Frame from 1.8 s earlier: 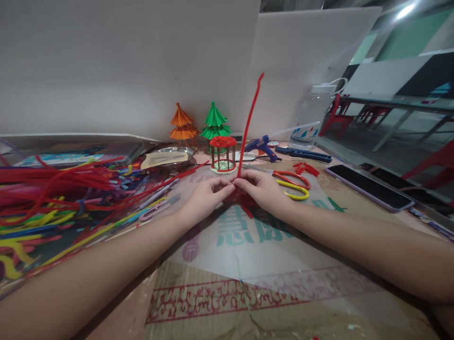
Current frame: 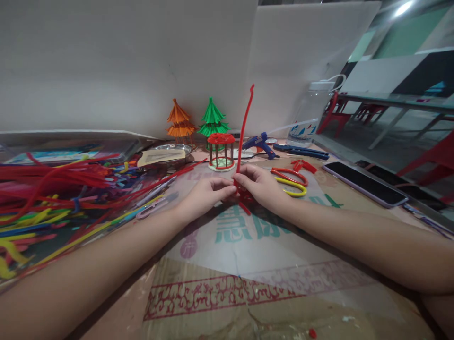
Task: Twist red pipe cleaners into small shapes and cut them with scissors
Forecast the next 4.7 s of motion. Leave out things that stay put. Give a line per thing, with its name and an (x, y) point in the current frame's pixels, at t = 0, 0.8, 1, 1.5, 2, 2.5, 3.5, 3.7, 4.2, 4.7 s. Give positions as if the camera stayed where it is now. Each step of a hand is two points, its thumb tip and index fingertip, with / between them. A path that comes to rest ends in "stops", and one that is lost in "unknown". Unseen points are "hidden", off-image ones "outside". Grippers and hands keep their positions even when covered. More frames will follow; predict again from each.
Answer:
long red pipe cleaner: (243, 128) (237, 133) (239, 131) (277, 120) (273, 126) (268, 127) (240, 122) (239, 126) (238, 116) (249, 138)
pile of short red pipe cleaner pieces: (243, 199) (243, 199) (243, 199) (253, 191) (228, 187) (219, 180) (192, 182) stops
short red pipe cleaner piece: (234, 182) hidden hidden hidden hidden hidden (234, 190) (233, 191) (233, 192) (238, 190)
left hand: (237, 189)/(238, 192) (237, 189)/(237, 192) (237, 187)/(236, 190) (262, 210)/(252, 177) (263, 185)/(261, 183) (228, 183)/(227, 178) (235, 195)/(237, 197) (234, 195)/(233, 199) (236, 195)/(233, 200) (239, 199)/(238, 196)
right hand: (234, 175)/(234, 180) (232, 178)/(232, 182) (232, 178)/(234, 180) (258, 156)/(261, 162) (257, 157)/(258, 162) (251, 161)/(253, 167) (235, 185)/(236, 190) (235, 187)/(237, 193) (235, 190)/(236, 194) (235, 182)/(240, 188)

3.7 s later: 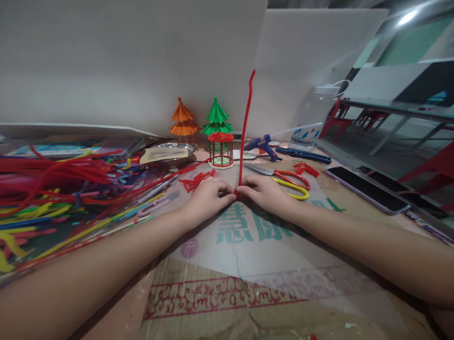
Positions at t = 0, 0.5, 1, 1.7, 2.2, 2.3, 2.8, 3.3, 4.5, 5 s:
long red pipe cleaner: (244, 127) (244, 117) (254, 139) (249, 145) (250, 144) (253, 140) (244, 126) (246, 151) (246, 147) (254, 140)
left hand: (236, 196)/(235, 200) (238, 196)/(235, 201) (241, 200)/(240, 197) (240, 197)/(236, 200) (240, 194)/(238, 202) (240, 192)/(238, 201) (241, 195)/(239, 204) (243, 204)/(237, 202) (241, 193)/(241, 204) (241, 195)/(240, 205)
right hand: (237, 188)/(239, 194) (237, 192)/(238, 196) (238, 183)/(242, 189) (235, 186)/(240, 192) (235, 186)/(240, 193) (238, 181)/(241, 191) (236, 187)/(237, 191) (236, 186)/(241, 193) (242, 175)/(239, 182) (237, 185)/(239, 187)

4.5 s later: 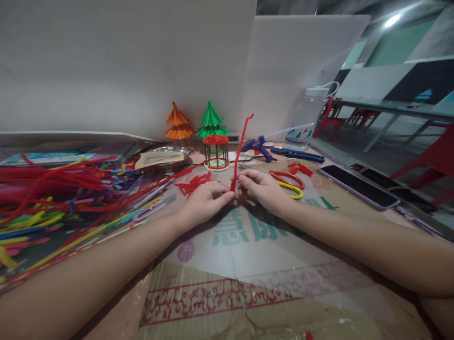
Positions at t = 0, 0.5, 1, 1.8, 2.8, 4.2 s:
long red pipe cleaner: (240, 149) (247, 142) (247, 136) (257, 122) (244, 136) (247, 145)
right hand: (237, 177)/(234, 183) (232, 187)/(234, 189) (234, 183)/(236, 189) (232, 187)/(235, 190) (231, 187)/(236, 193) (241, 183)/(238, 183)

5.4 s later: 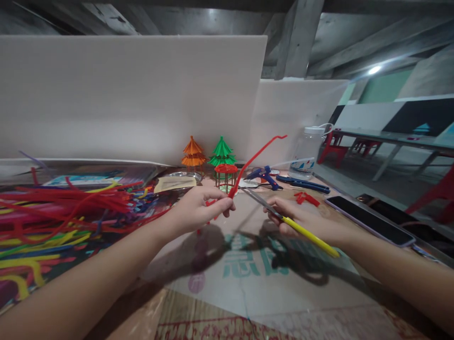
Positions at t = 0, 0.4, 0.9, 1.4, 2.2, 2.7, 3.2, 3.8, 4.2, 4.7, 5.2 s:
long red pipe cleaner: (253, 158) (265, 177) (275, 167) (278, 165) (278, 168) (241, 205) (241, 205) (241, 205) (234, 215) (246, 191) (248, 165)
scissors with red and yellow handles: (282, 218) (278, 227) (278, 229) (277, 229) (278, 228) (276, 224) (260, 233) (260, 244) stops
short red pipe cleaner piece: (231, 193) (238, 210) (239, 212) (239, 213) (239, 213) (238, 211) (216, 203) (218, 201) (224, 203) (232, 205) (231, 206)
left hand: (232, 202)/(231, 216) (236, 218)/(238, 230) (234, 221)/(239, 232) (235, 221)/(239, 232) (236, 222)/(238, 233) (237, 220)/(238, 231) (217, 216)/(214, 221) (220, 212)/(219, 217) unknown
right hand: (273, 228)/(265, 217) (266, 239)/(258, 223) (267, 242)/(258, 226) (266, 244)/(257, 227) (267, 244)/(259, 228) (262, 237)/(258, 228) (267, 237)/(252, 223) (265, 235)/(256, 231) (244, 216)/(237, 218) (235, 215)/(231, 214) (236, 202)/(236, 200)

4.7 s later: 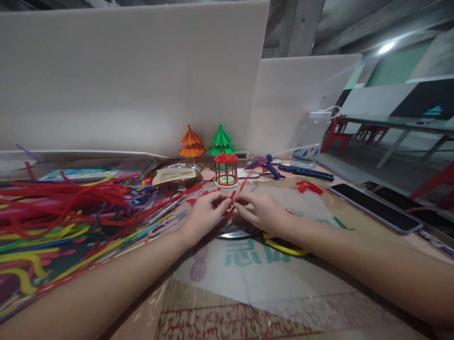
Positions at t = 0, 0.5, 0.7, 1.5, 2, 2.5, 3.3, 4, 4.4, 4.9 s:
long red pipe cleaner: (246, 179) (248, 152) (263, 140) (235, 138) (246, 149) (260, 145) (235, 145) (240, 147) (242, 143) (235, 145)
left hand: (231, 200)/(234, 203) (233, 202)/(234, 208) (236, 207)/(236, 212) (236, 208)/(235, 215) (238, 211)/(236, 214) (237, 209)/(237, 213) stops
right hand: (236, 205)/(232, 204) (236, 192)/(237, 190) (235, 192)/(238, 198) (233, 198)/(233, 202) (231, 196)/(237, 202) (234, 196)/(238, 202) (233, 197)/(234, 203) stops

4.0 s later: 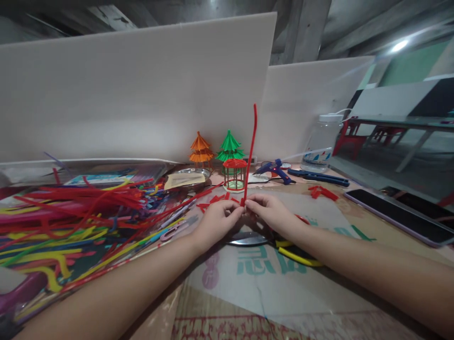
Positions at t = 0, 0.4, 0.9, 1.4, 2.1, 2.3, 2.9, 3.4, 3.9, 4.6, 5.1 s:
long red pipe cleaner: (251, 153) (254, 150) (245, 152) (239, 160) (243, 152) (242, 154) (260, 153) (251, 152) (259, 149) (261, 146) (257, 152)

